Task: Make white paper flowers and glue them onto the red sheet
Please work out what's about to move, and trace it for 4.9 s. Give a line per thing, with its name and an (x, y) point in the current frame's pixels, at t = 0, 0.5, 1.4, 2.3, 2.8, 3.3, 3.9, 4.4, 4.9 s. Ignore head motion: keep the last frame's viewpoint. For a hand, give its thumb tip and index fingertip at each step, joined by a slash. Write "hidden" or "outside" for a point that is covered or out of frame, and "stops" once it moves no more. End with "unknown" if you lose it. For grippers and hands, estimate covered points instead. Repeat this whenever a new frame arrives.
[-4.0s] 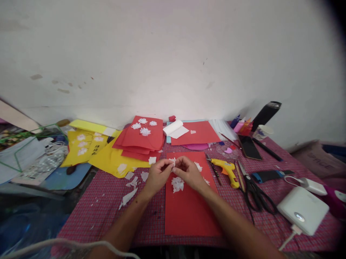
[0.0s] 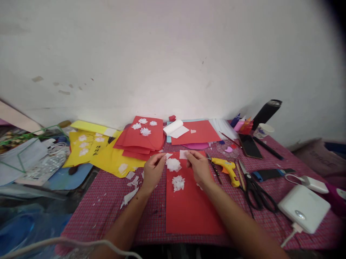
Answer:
small white paper square: (152, 159) (152, 159) (152, 161) (152, 160) (169, 164) (173, 166) stops
left hand: (165, 157)/(167, 155) (166, 168)/(171, 164) (149, 157)/(155, 151) (149, 157)/(150, 159) (167, 161)/(167, 164) (171, 164)/(170, 167) stops
right hand: (187, 152)/(185, 157) (187, 154)/(185, 154) (174, 168)/(172, 168) (176, 168)/(173, 164) (176, 165)/(175, 162) (177, 162)/(178, 168) (177, 163)/(178, 167) (176, 171)/(174, 167) (175, 171)/(173, 170)

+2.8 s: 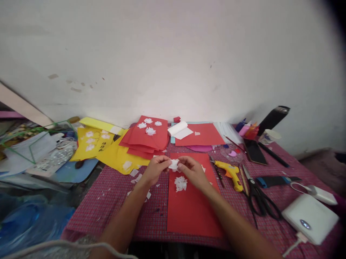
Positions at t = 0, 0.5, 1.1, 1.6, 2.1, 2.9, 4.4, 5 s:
left hand: (171, 161)/(171, 164) (175, 164)/(174, 167) (175, 164)/(174, 167) (175, 163)/(174, 166) (175, 163)/(174, 166) (177, 165)/(175, 166) (174, 166)/(179, 164) (175, 167)/(181, 164)
right hand: (180, 165)/(179, 162) (182, 162)/(182, 168) (181, 163)/(182, 167) (180, 171)/(178, 167) (179, 171)/(177, 170) (181, 165)/(181, 169) stops

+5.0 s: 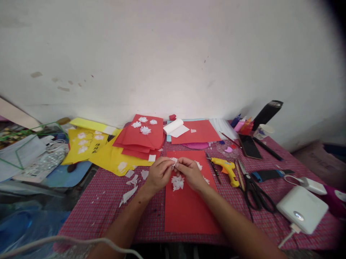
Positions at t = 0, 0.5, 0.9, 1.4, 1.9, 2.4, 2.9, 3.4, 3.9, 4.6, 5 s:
small white paper square: (175, 164) (174, 164) (175, 164) (175, 163) (174, 163) (173, 163) (174, 165) (173, 163) (174, 164) (173, 163) (182, 156)
left hand: (171, 167)/(177, 163) (170, 166)/(176, 162) (171, 167)/(176, 162) (173, 165)/(174, 165) (173, 164)/(174, 164) (172, 163)/(172, 167) (173, 164)/(174, 168) (171, 161)/(172, 166) (169, 161)/(170, 165) (168, 160)/(170, 164) (165, 158)/(168, 154)
right hand: (175, 164)/(176, 168) (176, 166)/(176, 169) (176, 164)/(177, 168) (175, 163)/(177, 169) (175, 165)/(179, 171) (175, 165)/(177, 170) (176, 165)/(179, 169) (176, 164)/(178, 169) (178, 166)/(180, 169) (180, 165)/(180, 168) (187, 159)/(187, 161)

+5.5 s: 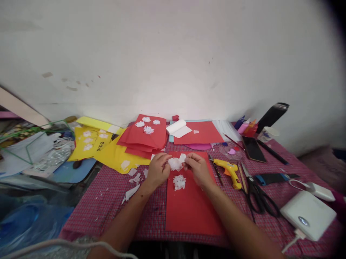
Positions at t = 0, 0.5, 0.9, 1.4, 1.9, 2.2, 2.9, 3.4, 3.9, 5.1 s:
small white paper square: (183, 158) (177, 164) stops
left hand: (167, 164)/(173, 157) (175, 165)/(178, 164) (177, 166)/(178, 163) (175, 165)/(176, 162) stops
right hand: (186, 160)/(186, 163) (179, 164)/(180, 168) (178, 163)/(180, 168) (178, 164)/(180, 168) stops

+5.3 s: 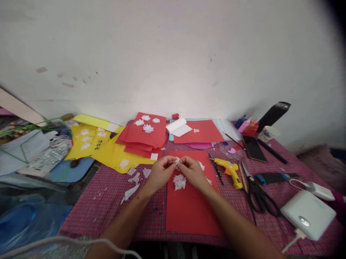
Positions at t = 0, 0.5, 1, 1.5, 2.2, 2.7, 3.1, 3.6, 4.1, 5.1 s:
small white paper square: (177, 161) (176, 163) (175, 162) (178, 161) (183, 154) hidden hidden hidden hidden hidden
small white paper square: (154, 156) (154, 156) (154, 156) hidden hidden (154, 157) (156, 156) (165, 156) (175, 163) (178, 162)
left hand: (177, 164)/(177, 160) (181, 169)/(181, 160) (171, 161)/(172, 160) (168, 158)/(169, 158) (165, 163)/(172, 156) (155, 157)/(155, 156) (154, 157)/(155, 160) (162, 156)/(163, 158) (171, 162)/(172, 163) (167, 157)/(166, 158)
right hand: (178, 164)/(181, 167) (178, 162)/(179, 167) (180, 162)/(183, 166) (185, 159)/(186, 164) (187, 156)/(184, 157) (182, 164)/(176, 161) (184, 164)/(178, 162) (183, 163)/(179, 159) (181, 164)/(183, 162) (182, 161)/(185, 164)

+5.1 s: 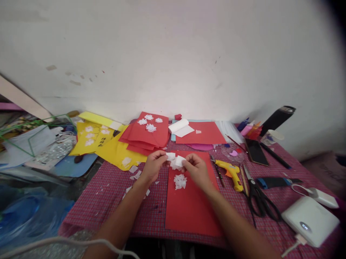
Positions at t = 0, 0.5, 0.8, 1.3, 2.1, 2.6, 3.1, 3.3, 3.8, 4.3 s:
small white paper square: (170, 156) (171, 163) (170, 168) (174, 173) (172, 170) (174, 171) (159, 160) (159, 160) stops
left hand: (169, 157)/(168, 157) (171, 159)/(173, 155) (173, 163)/(174, 160) (179, 167)/(177, 169) (176, 163)/(175, 164) (176, 163)/(174, 165) (157, 155)/(159, 153) (165, 155)/(166, 154) (176, 164)/(175, 166) (179, 166)/(179, 165)

